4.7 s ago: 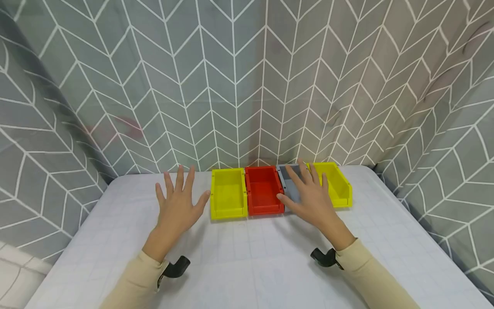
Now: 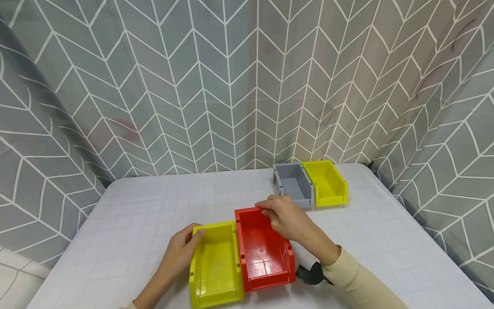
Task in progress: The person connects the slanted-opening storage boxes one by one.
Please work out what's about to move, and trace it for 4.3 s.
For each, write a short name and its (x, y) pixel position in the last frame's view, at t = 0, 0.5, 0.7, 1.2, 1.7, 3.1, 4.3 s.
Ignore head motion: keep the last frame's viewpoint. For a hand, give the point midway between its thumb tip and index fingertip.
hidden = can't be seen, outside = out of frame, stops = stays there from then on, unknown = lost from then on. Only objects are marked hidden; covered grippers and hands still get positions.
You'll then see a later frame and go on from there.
right hand: (258, 212) (255, 215) (241, 229) (235, 240) (234, 242) (234, 243) (234, 252)

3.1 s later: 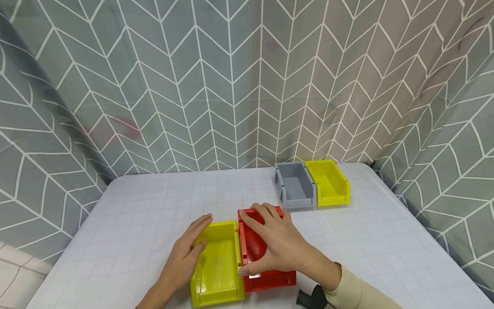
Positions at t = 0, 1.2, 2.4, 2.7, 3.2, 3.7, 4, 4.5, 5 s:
yellow storage box: (218, 263) (217, 263) (212, 257) (212, 257) (209, 256) (205, 253) stops
red storage box: (266, 249) (265, 257) (259, 250) (259, 250) (256, 250) (250, 245) stops
gray storage box: (296, 185) (296, 185) (296, 185) (295, 186) (295, 191) (296, 194) (297, 206) (296, 224) (295, 226)
left hand: (205, 231) (206, 232) (197, 232) (197, 232) (194, 231) (189, 229) stops
right hand: (236, 243) (236, 251) (282, 164) (292, 164) (296, 166) (293, 168) (292, 177) (289, 191) (289, 194)

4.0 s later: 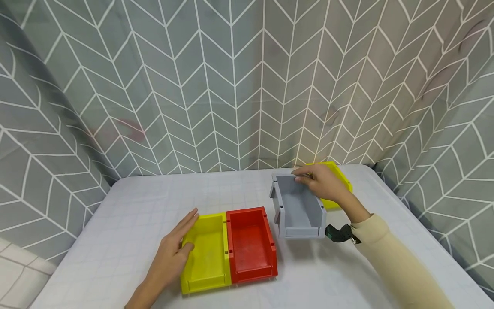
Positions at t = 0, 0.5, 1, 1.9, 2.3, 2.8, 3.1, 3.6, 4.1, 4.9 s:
gray storage box: (299, 206) (297, 223) (297, 226) (295, 230) (295, 230) (295, 230) (295, 232) (295, 233) (294, 234) (293, 238)
right hand: (294, 178) (290, 191) (291, 195) (286, 200) (274, 214) (265, 220) (263, 222) (263, 224) (263, 225) (262, 230)

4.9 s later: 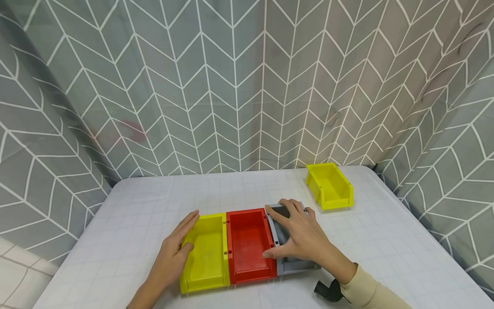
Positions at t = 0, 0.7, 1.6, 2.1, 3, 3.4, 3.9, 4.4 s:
yellow storage box: (206, 252) (205, 253) (205, 253) (204, 252) (197, 250) (193, 249) (193, 249) hidden
red storage box: (252, 246) (252, 246) (252, 246) (252, 246) (242, 244) stops
gray storage box: (294, 239) (293, 240) (292, 240) (292, 240) (285, 239) (282, 239) stops
yellow storage box: (330, 186) (330, 186) (330, 186) (331, 186) (324, 186) (323, 195) (326, 211) (327, 218)
left hand: (191, 229) (191, 228) (192, 228) (190, 228) (184, 226) (180, 226) (180, 225) unknown
right hand: (264, 231) (263, 232) (308, 179) (331, 166) (331, 168) (330, 171) (329, 183) (330, 190)

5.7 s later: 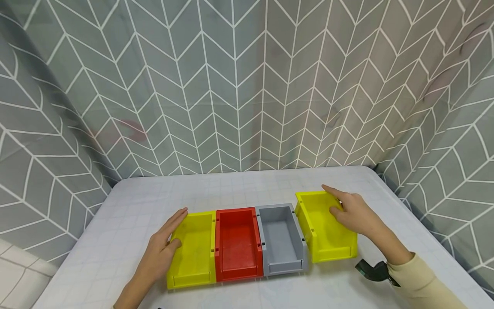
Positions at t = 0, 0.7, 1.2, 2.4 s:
right hand: (327, 198) (300, 203) (290, 212) (286, 218)

